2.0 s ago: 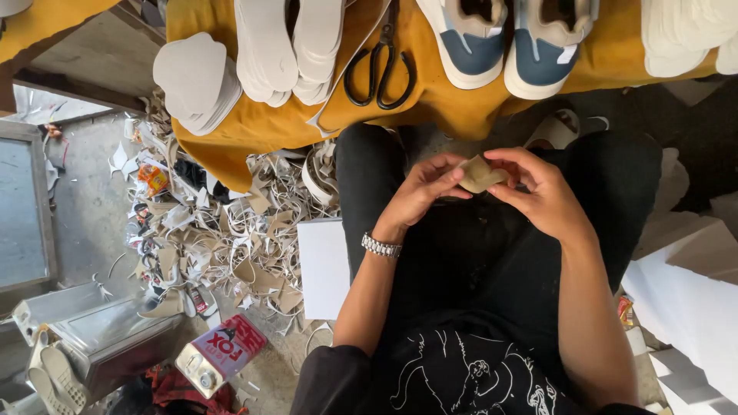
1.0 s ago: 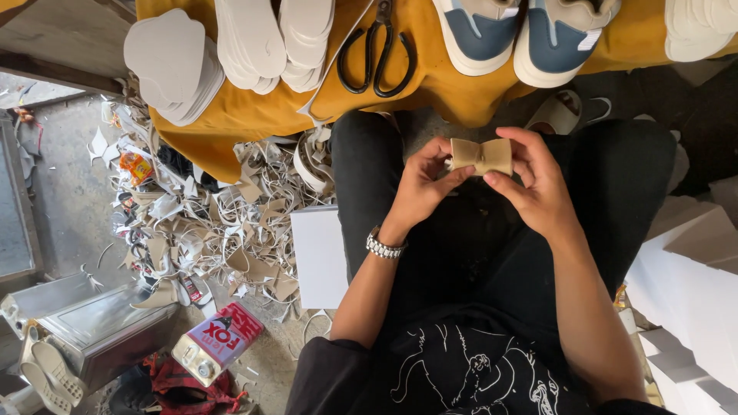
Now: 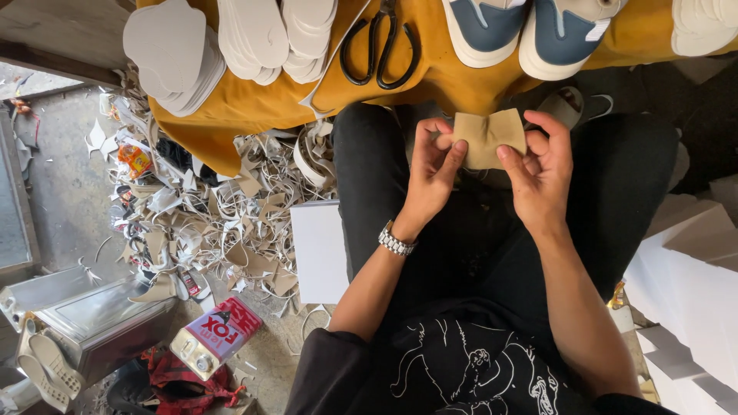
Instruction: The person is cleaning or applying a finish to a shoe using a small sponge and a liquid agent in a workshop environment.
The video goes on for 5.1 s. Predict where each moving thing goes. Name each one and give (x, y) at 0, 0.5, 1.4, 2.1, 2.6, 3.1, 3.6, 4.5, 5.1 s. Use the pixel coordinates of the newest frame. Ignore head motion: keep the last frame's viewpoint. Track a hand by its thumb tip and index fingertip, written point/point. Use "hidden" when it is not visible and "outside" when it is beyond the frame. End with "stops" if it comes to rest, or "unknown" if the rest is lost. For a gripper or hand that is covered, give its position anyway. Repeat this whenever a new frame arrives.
small tan sponge: (489, 138) (491, 139) (485, 140) (487, 160) (486, 152) (483, 164) (486, 171) (489, 147) (489, 154)
left hand: (461, 145)/(450, 136) (464, 141)/(442, 130) (460, 155)/(462, 131) (468, 166)/(461, 162) (456, 153)/(451, 138) (470, 155)/(470, 140) (482, 155)/(473, 145) (483, 143)/(479, 131) (487, 160)/(483, 137)
right hand: (502, 147)/(525, 114) (512, 139)/(513, 140) (498, 152)/(498, 132) (493, 158)/(502, 155) (510, 152)/(503, 137) (498, 158)/(486, 144) (485, 170)/(491, 150) (493, 148)/(495, 139) (494, 146)/(494, 138)

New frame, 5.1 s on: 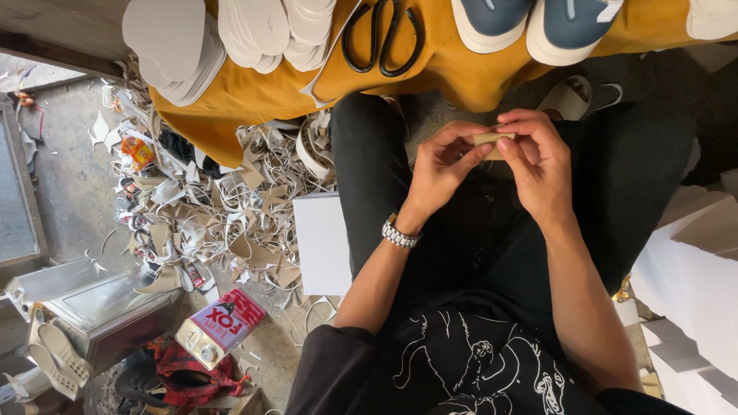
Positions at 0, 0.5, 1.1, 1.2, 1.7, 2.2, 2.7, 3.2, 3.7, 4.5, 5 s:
small tan sponge: (494, 143) (488, 151) (486, 143) (487, 142) (481, 157) (484, 149) (488, 142) (490, 144) (510, 132) (525, 126) (509, 138)
plastic bottle with red label and yellow cap: hidden hidden hidden hidden hidden hidden hidden hidden hidden (406, 84) (409, 146)
left hand: (491, 149)/(487, 125) (484, 143)/(479, 132) (490, 156)/(485, 133) (489, 157)/(484, 131) (486, 154)/(479, 128) (489, 153)/(486, 127) (491, 157)/(492, 129) (484, 137)/(479, 111) unknown
right hand: (498, 135)/(499, 127) (502, 140)/(498, 136) (488, 152)/(489, 133) (491, 149)/(492, 131) (482, 152)/(480, 138) (490, 150)/(486, 139) (498, 139)/(497, 129) (493, 141)/(498, 127) (510, 129)/(524, 104) (523, 127)/(529, 103) (501, 139)/(506, 116)

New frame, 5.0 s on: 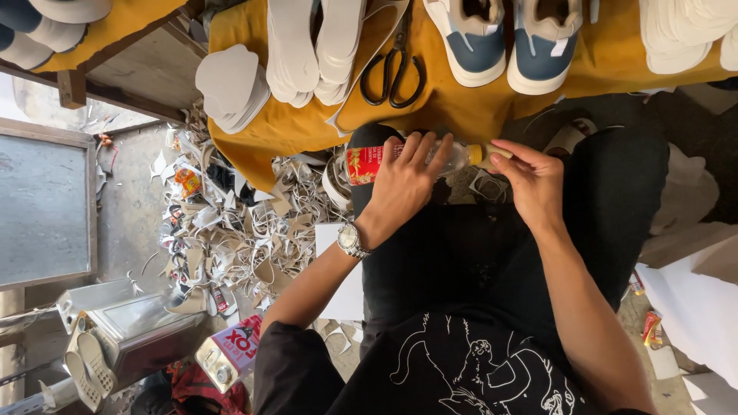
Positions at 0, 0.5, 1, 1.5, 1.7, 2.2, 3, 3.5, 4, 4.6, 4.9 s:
small tan sponge: (498, 157) (502, 155) (501, 156) (504, 150) (502, 150) (499, 154) (515, 149) (542, 149) (528, 152) (530, 148) (535, 145)
plastic bottle with red label and yellow cap: (409, 160) (417, 157) (420, 153) (418, 159) (417, 158) (416, 162) (396, 103) (369, 3) outside outside outside
white, beige and blue sneaker: (543, 40) (543, 40) (543, 40) (543, 40) (543, 40) (543, 40) (543, 40) (543, 40) (543, 40) (543, 40) outside
left hand: (428, 160)/(450, 140) (454, 154)/(466, 136) (460, 154)/(463, 142) (443, 165)/(461, 143) (441, 166)/(460, 139) (441, 169)/(461, 143) (430, 116)/(408, 75) outside outside outside outside
right hand: (491, 158)/(494, 139) (491, 156)/(495, 139) (489, 158)/(495, 142) (495, 150)/(502, 135) (494, 152)/(499, 136) (490, 153)/(494, 139) (511, 151)/(515, 134) (541, 149)/(541, 135) (530, 151)/(529, 139) (529, 147)/(529, 134) (536, 145)/(536, 130)

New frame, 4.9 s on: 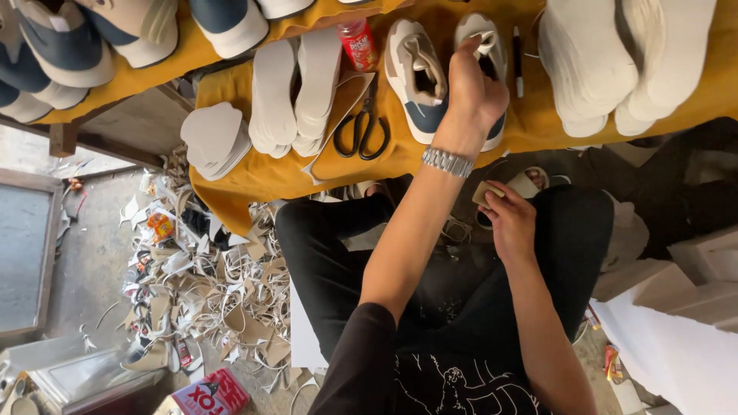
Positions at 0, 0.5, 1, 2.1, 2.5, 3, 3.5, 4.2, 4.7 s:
small tan sponge: (487, 194) (493, 193) (527, 227) (399, 274) (395, 284) (400, 281) (403, 278) (397, 283) (414, 274)
white, beige and blue sneaker: (482, 75) (479, 78) (398, 288) (378, 321) stops
left hand: (474, 47)/(479, 35) (485, 15)/(490, 18) (394, 302)/(401, 277) (356, 324)/(377, 314) (363, 324)/(377, 307) (364, 330)/(375, 303) (375, 333)/(382, 301) (379, 337)/(378, 296) (371, 333)/(379, 295)
right hand: (487, 194)/(487, 181) (496, 191)/(494, 180) (526, 227)/(531, 217) (394, 273)/(385, 273) (396, 274)/(388, 275) (396, 276)/(392, 277) (397, 275)/(389, 275) (391, 275)/(384, 278) (406, 275)/(413, 266)

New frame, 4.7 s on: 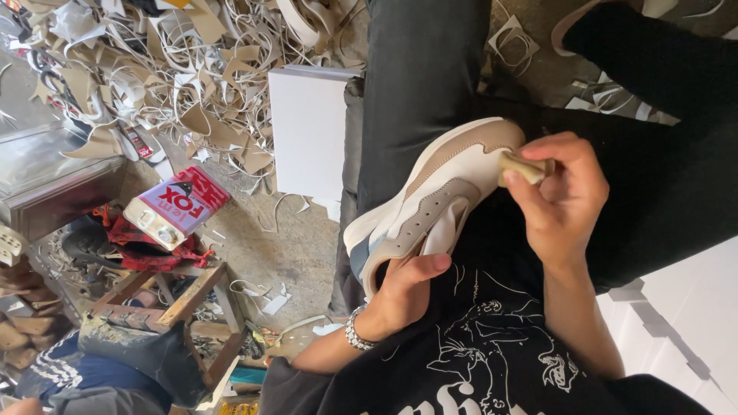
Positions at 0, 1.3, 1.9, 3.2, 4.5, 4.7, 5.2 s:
small tan sponge: (522, 169) (501, 176) (498, 173) (538, 198) (527, 169) (532, 187) (532, 200)
white, beige and blue sneaker: (429, 198) (428, 206) (430, 202) (472, 199) (463, 203) (467, 200) (459, 201)
left hand: (448, 261)/(455, 191) (464, 260)/(454, 195) (454, 263)/(454, 193) (472, 229)/(497, 216) (496, 240)/(511, 211) (496, 240)/(509, 213) (472, 232)/(487, 220)
right hand: (505, 167)/(525, 157) (501, 154)/(502, 164) (498, 159)/(494, 169) (527, 175)/(532, 178) (544, 165)/(526, 167) (546, 189)/(527, 179) (542, 186)/(524, 185)

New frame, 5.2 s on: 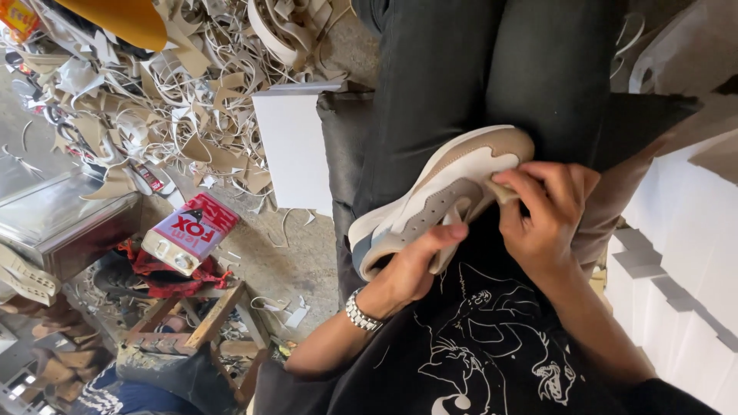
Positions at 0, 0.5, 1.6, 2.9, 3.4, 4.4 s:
small tan sponge: (503, 188) (514, 139) (584, 139) (595, 160) (572, 181) (608, 154)
white, beige and blue sneaker: (438, 196) (434, 201) (487, 171) (489, 179) stops
left hand: (453, 225)/(470, 212) (461, 224)/(483, 197) (505, 208)/(521, 177) (484, 189)/(517, 164) (491, 201)/(524, 171) (480, 196)/(514, 169)
right hand: (511, 172)/(493, 174) (507, 117)/(511, 122) (575, 126)/(577, 122) (576, 147)/(575, 145) (563, 161)/(570, 161) (583, 143)/(583, 137)

